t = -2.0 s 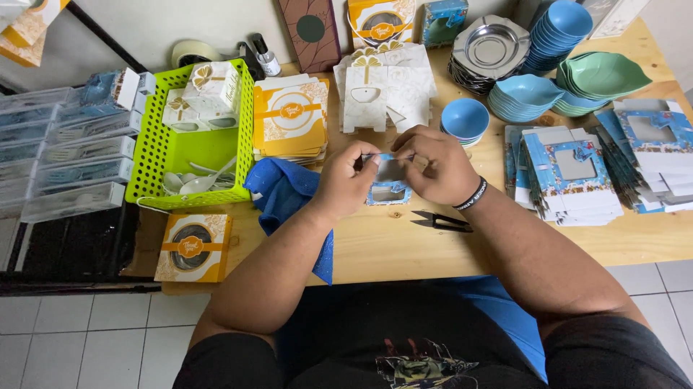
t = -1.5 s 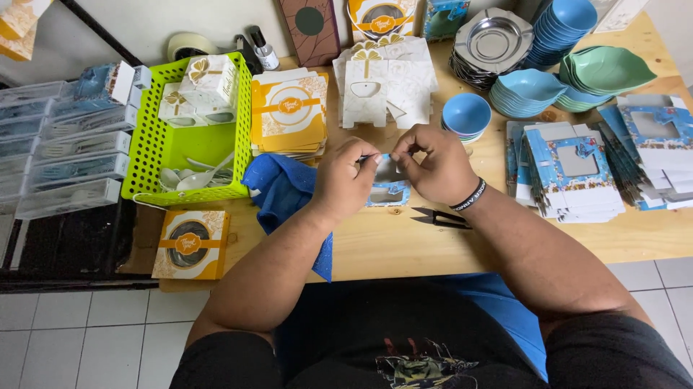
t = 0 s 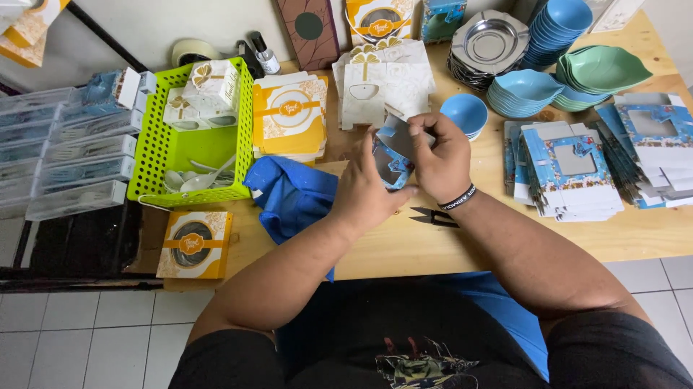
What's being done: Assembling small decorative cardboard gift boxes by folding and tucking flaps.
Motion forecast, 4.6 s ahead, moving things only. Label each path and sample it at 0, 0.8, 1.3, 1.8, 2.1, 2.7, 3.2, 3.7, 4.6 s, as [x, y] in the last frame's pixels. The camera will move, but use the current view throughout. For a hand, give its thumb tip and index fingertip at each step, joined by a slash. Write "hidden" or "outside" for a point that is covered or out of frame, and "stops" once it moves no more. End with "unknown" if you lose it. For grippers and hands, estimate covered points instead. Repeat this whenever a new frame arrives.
left hand: [415, 190]/[368, 127] [402, 181]/[377, 124] [398, 183]/[369, 122] [398, 183]/[372, 126] [402, 182]/[370, 127] [399, 179]/[363, 123] [394, 172]/[354, 118] [394, 169]/[374, 120] [395, 179]/[381, 137]
right hand: [415, 124]/[412, 125] [395, 139]/[404, 135] [400, 137]/[380, 125] [401, 143]/[387, 128] [398, 148]/[381, 131] [401, 154]/[386, 130] [397, 144]/[383, 134] [398, 140]/[393, 133] [392, 151]/[387, 145]

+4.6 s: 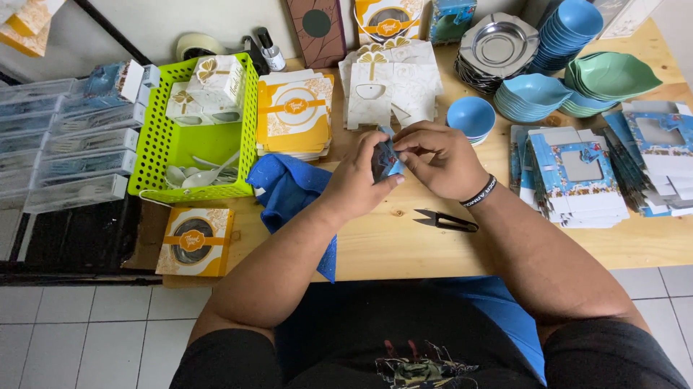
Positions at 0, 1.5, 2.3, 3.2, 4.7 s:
small blue window gift box: [386, 157] [385, 156] [387, 158] [387, 159] [391, 170]
left hand: [399, 179]/[387, 136] [404, 180]/[378, 137] [387, 156]/[384, 128] [387, 156]/[386, 149] [392, 190]/[391, 127]
right hand: [398, 151]/[394, 145] [396, 151]/[390, 142] [403, 146]/[396, 136] [403, 154]/[393, 148] [398, 170]/[398, 147]

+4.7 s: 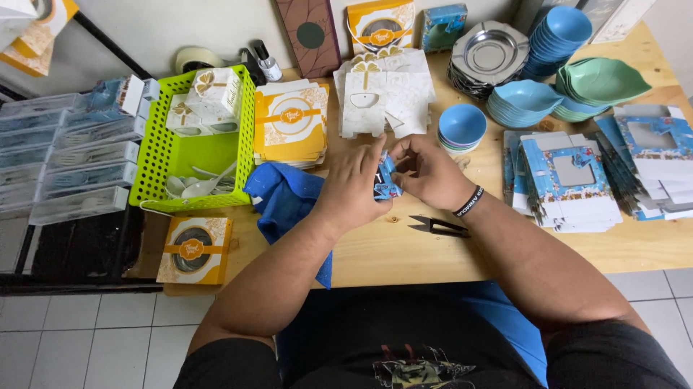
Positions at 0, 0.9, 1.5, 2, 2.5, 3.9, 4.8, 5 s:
small blue window gift box: [386, 177] [383, 175] [384, 173] [385, 170] [384, 166] [385, 167] [396, 169] [398, 170]
left hand: [387, 197]/[384, 136] [384, 198]/[384, 137] [380, 195]/[381, 131] [382, 176]/[377, 134] [386, 175]/[383, 140] [384, 175]/[382, 142] [378, 182]/[394, 160] [376, 178]/[394, 158]
right hand: [392, 177]/[392, 154] [394, 170]/[386, 158] [397, 183]/[389, 174] [415, 169]/[395, 166] [398, 175]/[395, 171] [401, 173]/[396, 170] [410, 162]/[403, 161] [416, 150]/[407, 151]

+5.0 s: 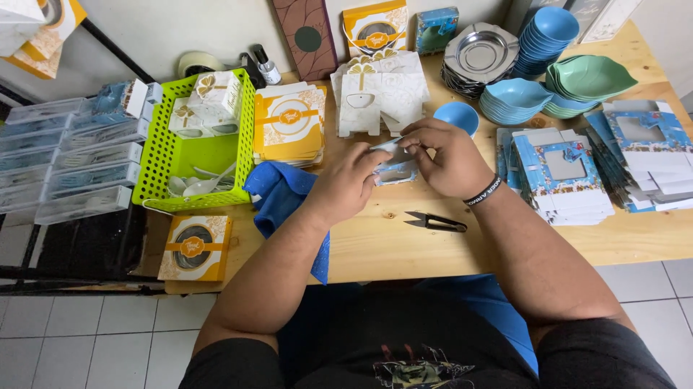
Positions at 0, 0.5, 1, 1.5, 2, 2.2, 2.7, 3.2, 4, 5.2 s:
small blue window gift box: [393, 164] [391, 163] [391, 161] [371, 145] [376, 150] stops
small bunch of blue leaf-shaped dishes: hidden hidden hidden hidden hidden hidden [500, 97] [463, 139] [396, 215] [378, 221]
left hand: [372, 174]/[389, 153] [374, 172]/[383, 143] [371, 175]/[369, 149] [358, 161]/[349, 123] [364, 168]/[355, 123] [366, 168]/[352, 122] [364, 167]/[349, 122] [359, 155]/[345, 119] [424, 251]/[401, 193] [386, 232]/[384, 195]
right hand: [411, 144]/[402, 145] [413, 156]/[403, 152] [414, 151]/[416, 149] [441, 116]/[455, 90] [441, 133]/[454, 97] [446, 130]/[459, 95] [497, 97]/[498, 77] [538, 86]/[535, 82] [417, 230]/[408, 234] [509, 122]/[518, 73]

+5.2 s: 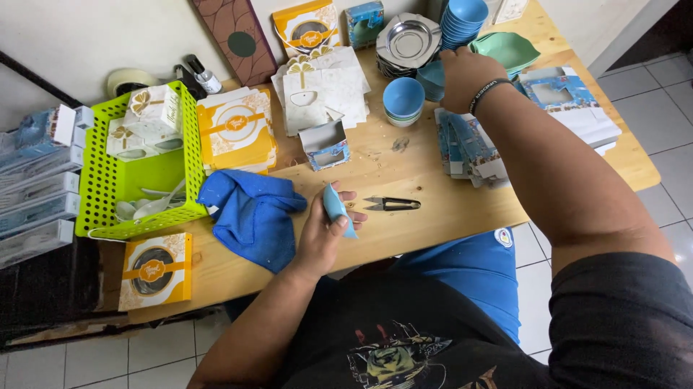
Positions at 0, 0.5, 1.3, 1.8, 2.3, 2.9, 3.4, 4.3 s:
stack of blue leaf-shaped dishes: [435, 79] [431, 81] [367, 176] [361, 198] [374, 191] [370, 188] [363, 173] [356, 179]
left hand: [345, 219]/[339, 184] [351, 223]/[344, 188] [335, 212]/[328, 180] [343, 222]/[332, 190] [334, 225]/[331, 194] [316, 216]/[314, 187] [307, 215]/[318, 178] [333, 227]/[312, 179]
right hand: [444, 101]/[444, 55] [443, 103]/[443, 62] [359, 208]/[370, 163] [353, 228]/[352, 187] [371, 217]/[366, 185] [372, 217]/[377, 170] [364, 197]/[373, 150] [334, 238]/[323, 223]

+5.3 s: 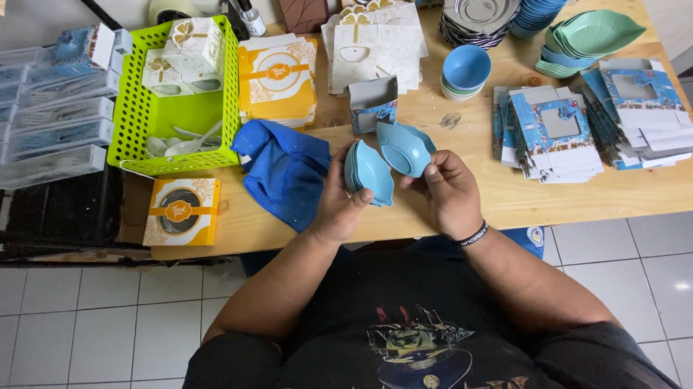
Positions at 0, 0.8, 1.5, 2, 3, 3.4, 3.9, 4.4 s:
small bunch of blue leaf-shaped dishes: [368, 174] [373, 180] [372, 185] [370, 187] [381, 196] [378, 196] [366, 178] [367, 174]
left hand: [375, 192]/[356, 140] [370, 198]/[357, 143] [373, 198]/[362, 148] [371, 192]/[366, 148] [387, 206]/[376, 157] [388, 204]/[375, 157] [361, 177]/[347, 150] [368, 175]/[348, 149]
right hand: [429, 163]/[422, 165] [394, 210]/[384, 208] [399, 200]/[398, 182] [390, 205]/[394, 188] [404, 192]/[408, 188] [398, 199]/[406, 191] [401, 166]/[429, 127] [411, 172]/[430, 131]

